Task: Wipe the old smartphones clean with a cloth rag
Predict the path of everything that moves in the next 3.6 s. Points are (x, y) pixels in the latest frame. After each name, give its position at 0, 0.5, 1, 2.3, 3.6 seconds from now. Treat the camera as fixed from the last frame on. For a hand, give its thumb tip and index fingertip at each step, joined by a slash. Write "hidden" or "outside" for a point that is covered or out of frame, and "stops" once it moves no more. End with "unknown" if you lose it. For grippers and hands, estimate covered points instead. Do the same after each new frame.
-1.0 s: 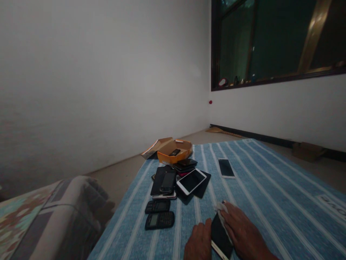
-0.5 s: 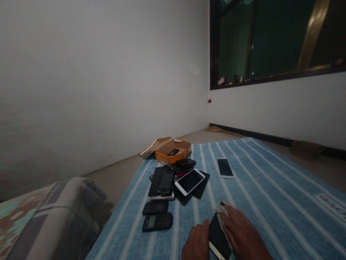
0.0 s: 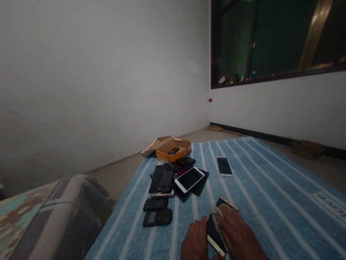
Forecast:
small whitish cloth rag: (217, 214) (213, 220) (213, 222) (226, 209) (225, 210)
left hand: (215, 253)/(205, 220) (214, 256)/(207, 221) (222, 258)/(210, 223) outside/(212, 224) outside/(212, 224)
right hand: (225, 228)/(214, 218) (222, 233)/(211, 223) (223, 236)/(211, 228) (228, 224)/(221, 212) (227, 227)/(221, 214)

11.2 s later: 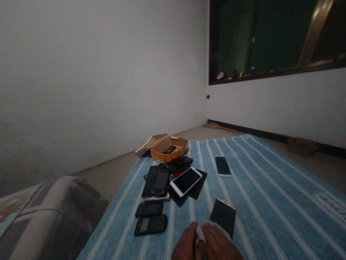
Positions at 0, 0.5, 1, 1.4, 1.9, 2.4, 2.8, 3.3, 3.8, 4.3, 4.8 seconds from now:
gold smartphone: (223, 219) (223, 219) (223, 219) (223, 219) (223, 219) (223, 219) (223, 219) (223, 219) (223, 219) (227, 223) (228, 227)
small whitish cloth rag: (202, 231) (201, 230) (198, 229) (198, 229) (199, 224) (201, 228) (200, 228) (199, 225) (203, 226) (215, 225) (219, 215)
left hand: (193, 244)/(195, 226) (193, 240)/(195, 224) (194, 240)/(196, 223) (192, 240)/(195, 221) (194, 236)/(195, 220) (195, 236)/(197, 220) (195, 237)/(197, 219) (193, 234)/(195, 217) (195, 234)/(197, 219) (211, 253)/(213, 232) outside/(219, 225)
right hand: (204, 243)/(197, 229) (203, 242)/(197, 232) (203, 239)/(197, 234) (201, 237)/(197, 242) (202, 234)/(195, 232) (211, 246)/(200, 232) (208, 242)/(198, 237) (201, 233)/(197, 236) (209, 232)/(204, 235) (223, 242)/(211, 226) (227, 227)/(214, 214)

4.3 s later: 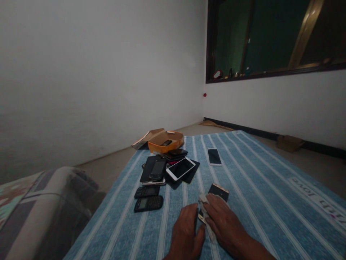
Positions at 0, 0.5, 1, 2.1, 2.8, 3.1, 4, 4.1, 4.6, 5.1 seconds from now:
gold smartphone: (214, 202) (215, 206) (217, 206) (215, 208) (216, 206) (215, 205) (211, 197) (210, 199) (206, 193) (205, 192)
small whitish cloth rag: (204, 205) (208, 197) (208, 196) (216, 190) (221, 191) (220, 191) (209, 188) (213, 181) (203, 184) (201, 186)
left hand: (199, 224)/(201, 208) (210, 231)/(207, 204) (213, 227)/(211, 204) (214, 230)/(209, 203) (215, 230)/(207, 198) (213, 228)/(206, 198) (208, 211)/(208, 206) (208, 211)/(208, 205) (201, 205)/(204, 204) (201, 206)/(203, 204)
right hand: (210, 218)/(201, 206) (214, 206)/(204, 196) (213, 208)/(203, 198) (220, 198)/(211, 190) (226, 197)/(217, 188) (226, 200)/(216, 190) (217, 199)/(207, 189) (220, 192)/(209, 182) (211, 197)/(200, 185) (208, 199)/(198, 188)

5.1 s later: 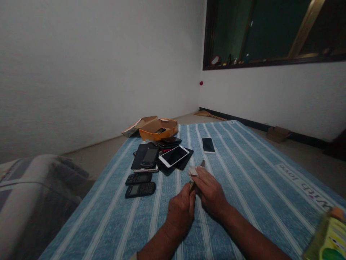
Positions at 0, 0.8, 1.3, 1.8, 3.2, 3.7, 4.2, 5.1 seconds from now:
small whitish cloth rag: (192, 173) (189, 177) (199, 164) (190, 170) (200, 164) (197, 168) (193, 173) (189, 178)
left hand: (191, 191)/(194, 189) (190, 191)/(192, 193) (190, 194)/(190, 187) (191, 193)/(190, 187) (193, 196)/(191, 185) (198, 198)/(192, 188) stops
right hand: (199, 185)/(189, 175) (195, 190)/(185, 180) (206, 173)/(195, 164) (196, 182)/(185, 174) (207, 172)/(196, 164) (202, 175)/(193, 172) (198, 181)/(190, 176) (194, 189)/(186, 182)

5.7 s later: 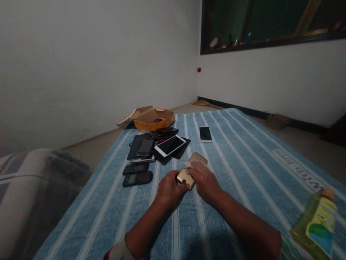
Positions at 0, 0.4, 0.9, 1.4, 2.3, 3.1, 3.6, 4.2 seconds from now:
small whitish cloth rag: (188, 165) (192, 161) (192, 162) (194, 158) (190, 158) (197, 157) (190, 157) (184, 162)
left hand: (187, 186)/(184, 178) (185, 186)/(182, 179) (185, 185)/(181, 180) (191, 189)/(184, 177) (190, 189)/(181, 166) (191, 189)/(182, 166) (191, 188)/(185, 179) (189, 185)/(185, 178)
right hand: (193, 176)/(185, 172) (195, 172)/(188, 167) (197, 171)/(189, 167) (196, 166)/(190, 163) (192, 164)/(187, 162) (200, 165)/(195, 162) (192, 164)/(187, 162) (186, 168)/(183, 168)

